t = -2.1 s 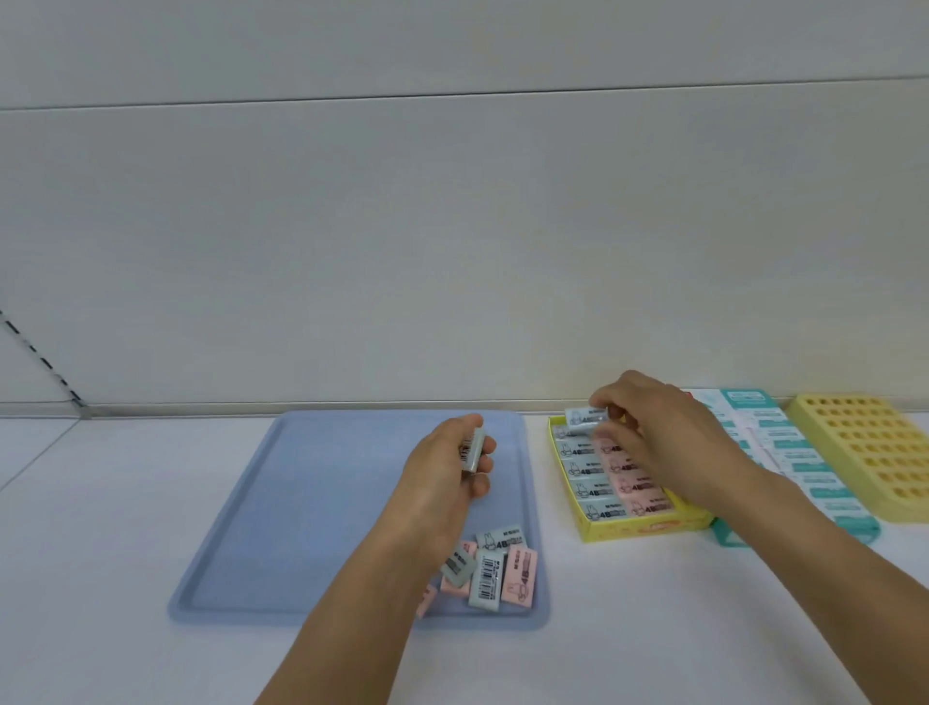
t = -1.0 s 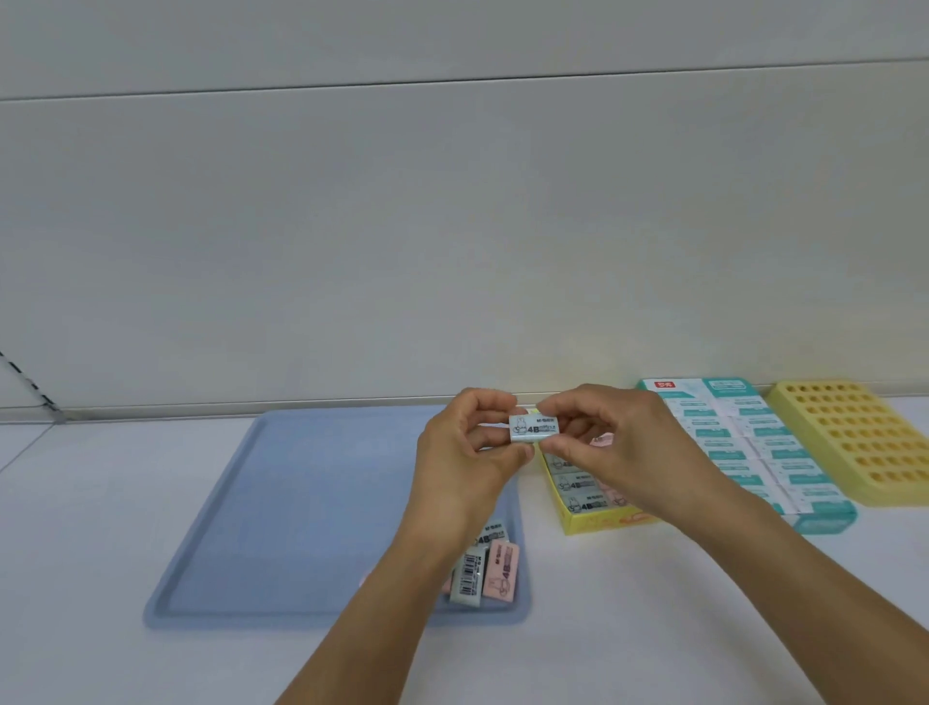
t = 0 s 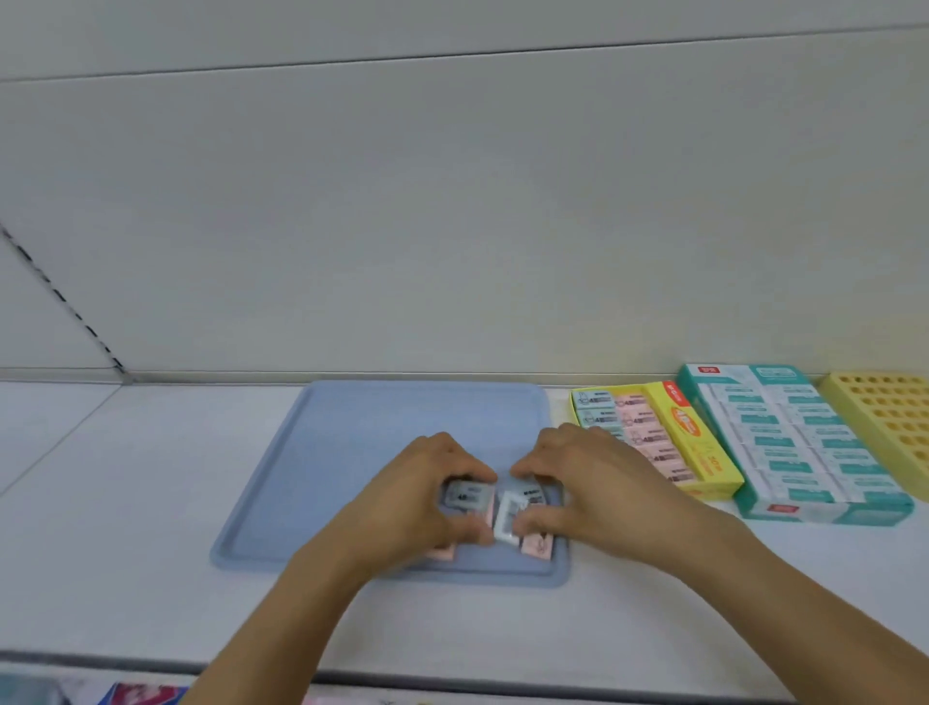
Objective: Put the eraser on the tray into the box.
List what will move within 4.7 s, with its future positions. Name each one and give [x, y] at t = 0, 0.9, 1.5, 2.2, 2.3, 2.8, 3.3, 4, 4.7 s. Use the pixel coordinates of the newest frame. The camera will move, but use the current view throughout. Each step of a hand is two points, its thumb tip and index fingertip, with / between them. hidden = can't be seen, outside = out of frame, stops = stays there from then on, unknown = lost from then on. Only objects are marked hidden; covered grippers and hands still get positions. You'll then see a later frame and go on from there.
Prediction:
light blue eraser: [509, 517] [523, 403] [592, 393] [617, 424] [612, 440] hidden hidden hidden hidden
light blue eraser: [467, 496] [502, 446] [528, 409] [517, 417] [512, 417] [543, 418] [585, 418] [625, 453] [614, 456]
left hand: [494, 537]/[499, 477] [505, 400]/[520, 409] [585, 407]/[572, 402] [521, 359]/[538, 385] [507, 371]/[535, 388] [518, 362]/[564, 381] [561, 402]/[584, 410] [631, 494]/[613, 432] [485, 428]/[487, 416]
right hand: [503, 520]/[503, 470] [539, 413]/[542, 396] [600, 400]/[610, 363] [616, 425]/[609, 410] [617, 440]/[607, 430] [545, 440]/[548, 419] [597, 403]/[593, 406] [635, 435]/[634, 423] [609, 452]/[603, 452]

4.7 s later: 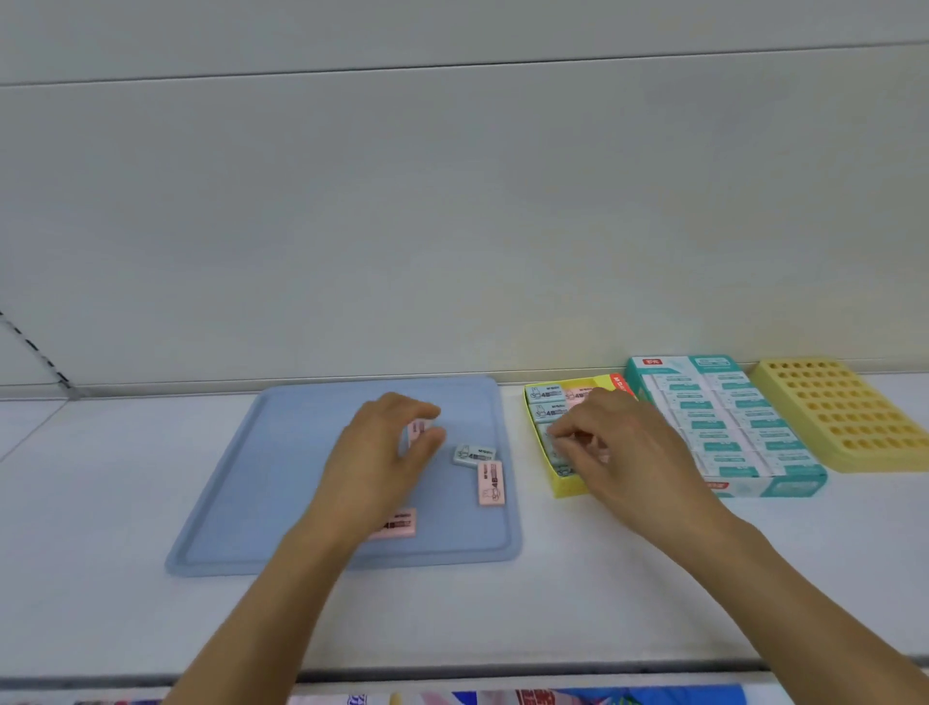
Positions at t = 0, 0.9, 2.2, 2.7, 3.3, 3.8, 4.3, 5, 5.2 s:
light blue eraser: [473, 455] [587, 402] hidden hidden hidden [575, 461] stops
pink eraser: [491, 483] hidden hidden hidden [488, 491] [574, 380] [579, 386] stops
pink eraser: [418, 430] [418, 430] [418, 430] [418, 430] [413, 433] [481, 413] [524, 408] [526, 400] [528, 399]
left hand: [440, 425]/[443, 414] [547, 452]/[548, 416] [556, 491]/[564, 425] [545, 478]/[545, 388] [405, 433]/[421, 424] [487, 423]/[480, 421] [530, 413]/[523, 418] [523, 412]/[525, 407] [526, 410]/[528, 404]
right hand: [556, 441]/[551, 442] [603, 392]/[601, 390] [541, 504]/[564, 456] [520, 391]/[543, 367] [478, 476]/[473, 454] [588, 363]/[591, 373] [593, 367]/[596, 374] [591, 375]/[601, 397] [591, 378]/[605, 402]

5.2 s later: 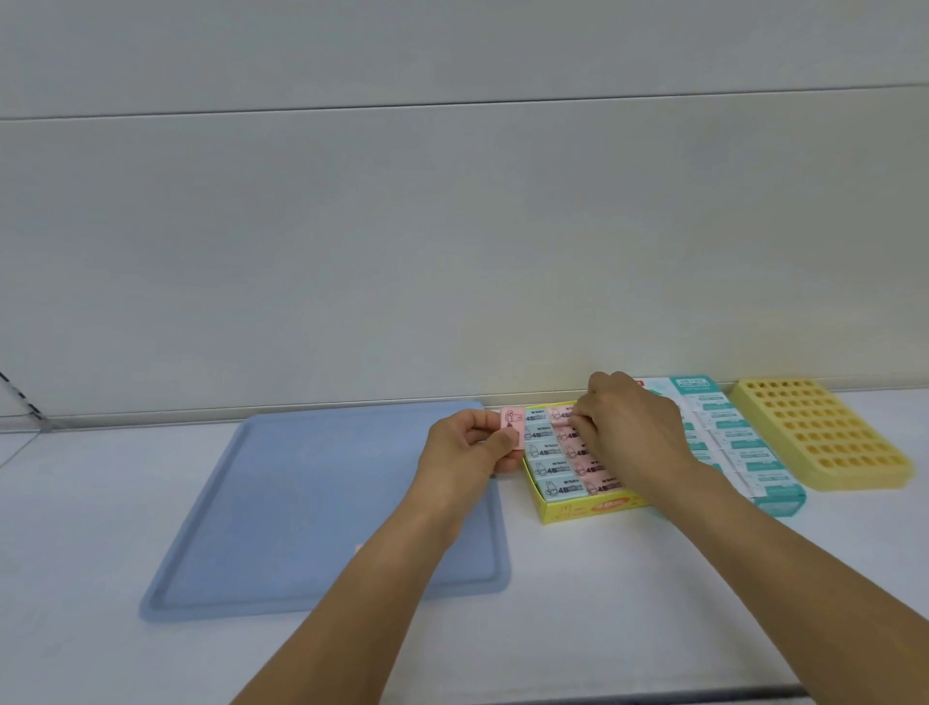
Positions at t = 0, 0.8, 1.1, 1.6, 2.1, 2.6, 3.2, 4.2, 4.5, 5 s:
pink eraser: [512, 426] [573, 431] [564, 423] [580, 429] [568, 430] stops
pink eraser: [377, 556] [377, 556] [377, 556] [377, 556] [378, 544] [380, 532] [511, 467] [565, 427] [596, 446] [581, 446]
left hand: [511, 436]/[513, 429] [586, 494]/[553, 426] [574, 495]/[551, 428] [578, 496]/[552, 429] [490, 448]/[501, 417] [390, 543]/[389, 533] [527, 468]/[535, 444] [547, 423]/[543, 428] [576, 505]/[537, 414] [570, 505]/[539, 427]
right hand: [575, 401]/[590, 425] [577, 419]/[548, 410] [563, 429]/[560, 425] [576, 432]/[563, 419] [572, 431]/[562, 429] [426, 522]/[410, 492] [580, 449]/[569, 452] [562, 433]/[568, 425] [590, 453]/[587, 431] [576, 453]/[580, 468]

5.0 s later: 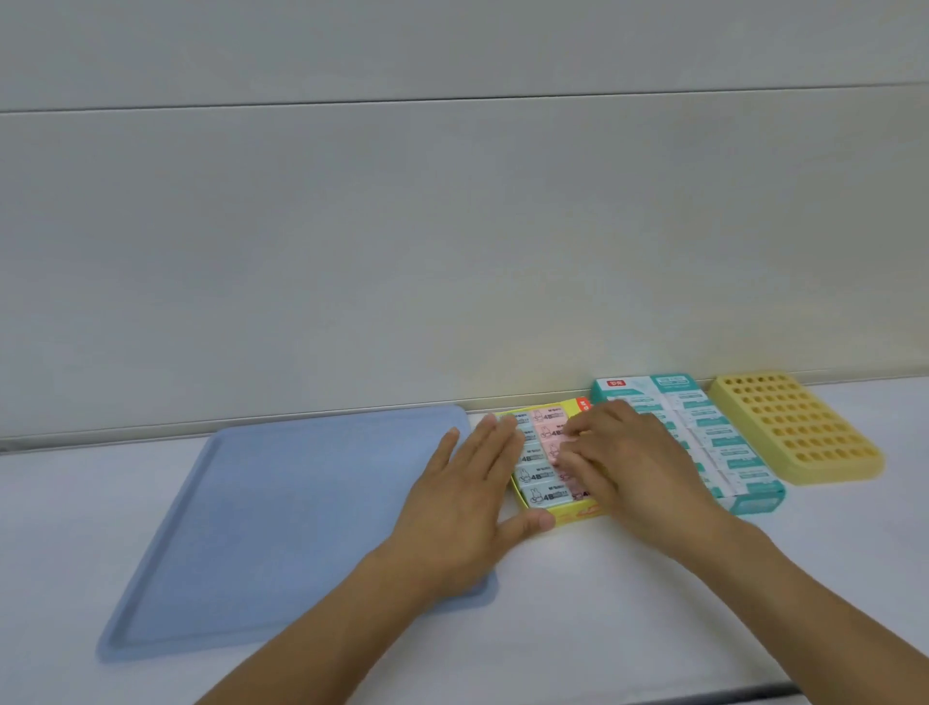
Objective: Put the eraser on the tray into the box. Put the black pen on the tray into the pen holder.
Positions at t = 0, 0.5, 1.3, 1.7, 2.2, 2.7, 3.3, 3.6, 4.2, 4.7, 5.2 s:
yellow eraser box: [565, 461] [571, 461] [552, 445] [557, 424] [565, 426] [561, 428] [561, 428] [561, 428] [561, 428] [561, 428] hidden
teal and white box: [687, 440] [661, 435] [671, 442] [670, 439] [682, 453] [682, 453] [682, 453] [689, 439] [819, 437] [847, 449] hidden
yellow pen holder with holes: [794, 424] [794, 424] [794, 424] [794, 424] [788, 418] [610, 341] [411, 438] [452, 433] [560, 427] [534, 435] [534, 435]
large blue tray: [312, 525] [312, 525] [312, 525] [312, 525] [312, 525] [202, 546] [99, 519] stops
left hand: [555, 512]/[522, 431] [538, 542]/[583, 433] [590, 498]/[569, 425] [610, 449]/[569, 426] [620, 468]/[594, 397] [394, 507]/[400, 446] [395, 480]/[363, 392] [440, 457]/[399, 394] [570, 451]/[503, 393] [545, 511]/[497, 444] outside
right hand: [560, 458]/[564, 471] [648, 447]/[677, 403] [691, 452]/[724, 417] [666, 444]/[711, 412] [759, 446]/[842, 415] [597, 404]/[638, 316] [443, 471]/[450, 404] [592, 453]/[639, 412] [714, 446]/[734, 411] [611, 507]/[602, 445] outside

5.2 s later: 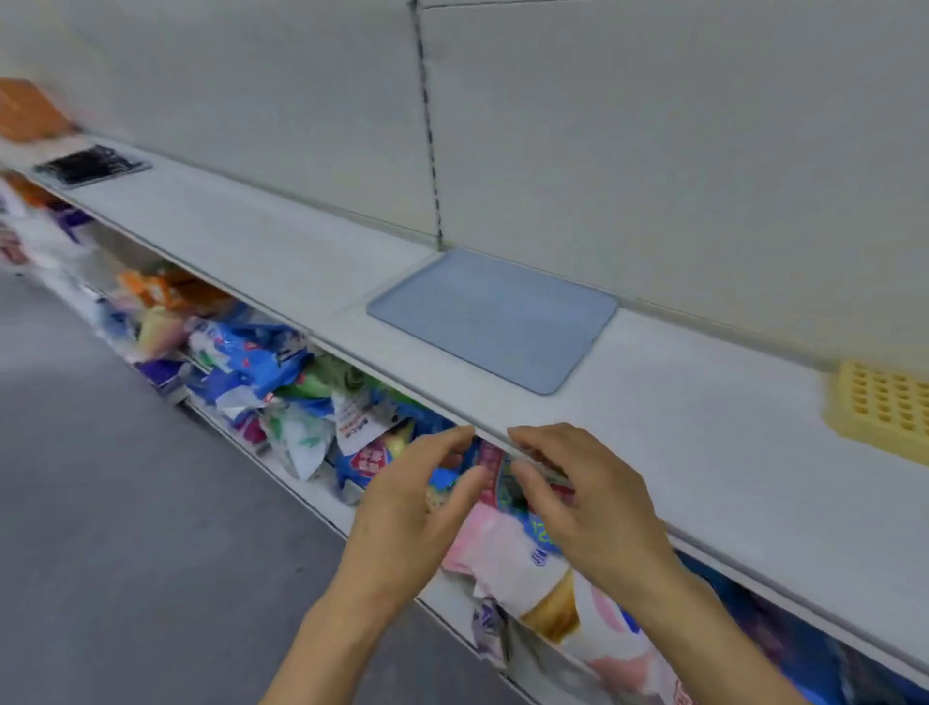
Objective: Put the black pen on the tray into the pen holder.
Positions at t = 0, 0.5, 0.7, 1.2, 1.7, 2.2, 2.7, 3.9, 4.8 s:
blue tray of black pens: [90, 166] [90, 166] [90, 166] [90, 166] [90, 166] [90, 166] [84, 172] outside outside
small bunch of black pens: hidden hidden hidden hidden hidden hidden [66, 162] [5, 184] [32, 289]
left hand: [485, 476]/[480, 431] [58, 481]/[68, 458] outside/[8, 429] outside outside outside [62, 148]/[78, 161] outside/[12, 182] [1, 294]/[54, 286]
right hand: [517, 463]/[504, 437] [117, 459]/[121, 446] [45, 426]/[51, 415] outside outside [20, 159]/[31, 157] [105, 165]/[122, 183] outside outside

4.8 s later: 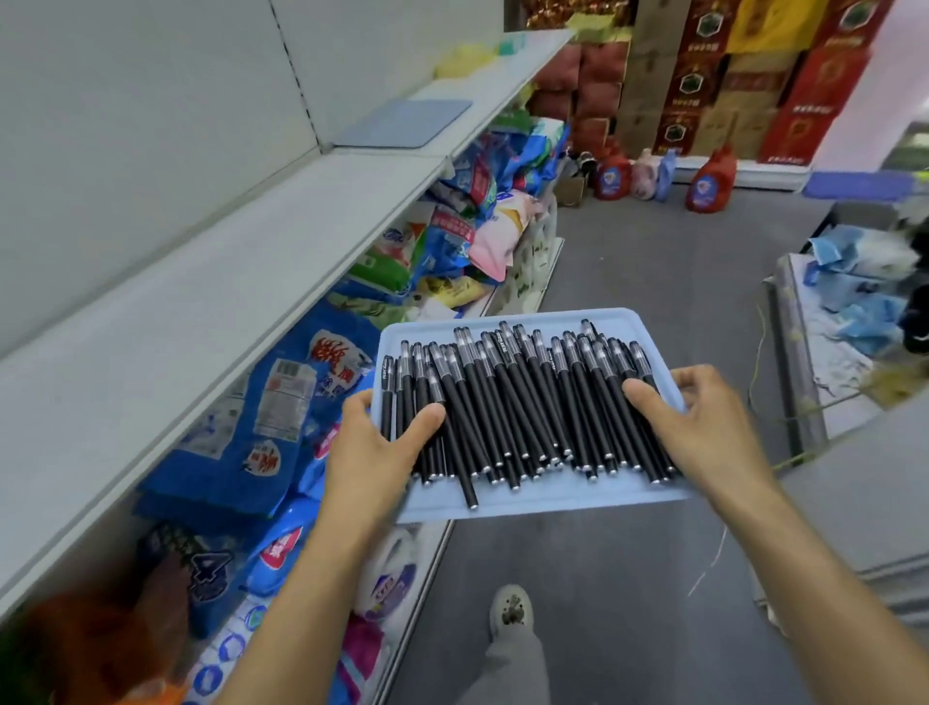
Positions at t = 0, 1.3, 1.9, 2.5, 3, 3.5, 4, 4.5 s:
blue tray of black pens: [525, 413] [589, 78] [476, 68] [423, 109] [428, 111] [452, 92] stops
small bunch of black pens: [404, 407] [538, 78] [443, 71] [406, 101] [408, 110] [435, 91] [438, 99] [426, 86]
left hand: [437, 405]/[390, 388] [550, 64]/[530, 77] [441, 56]/[425, 73] [392, 109]/[403, 125] [393, 112]/[400, 142] [420, 93]/[429, 112] [440, 82]/[419, 95] [419, 74]/[423, 81]
right hand: [626, 382]/[656, 383] [629, 51]/[639, 61] [498, 42]/[502, 51] [439, 81]/[443, 94] [442, 83]/[456, 90] [463, 68]/[478, 74] [464, 47]/[452, 55] [445, 64]/[459, 66]

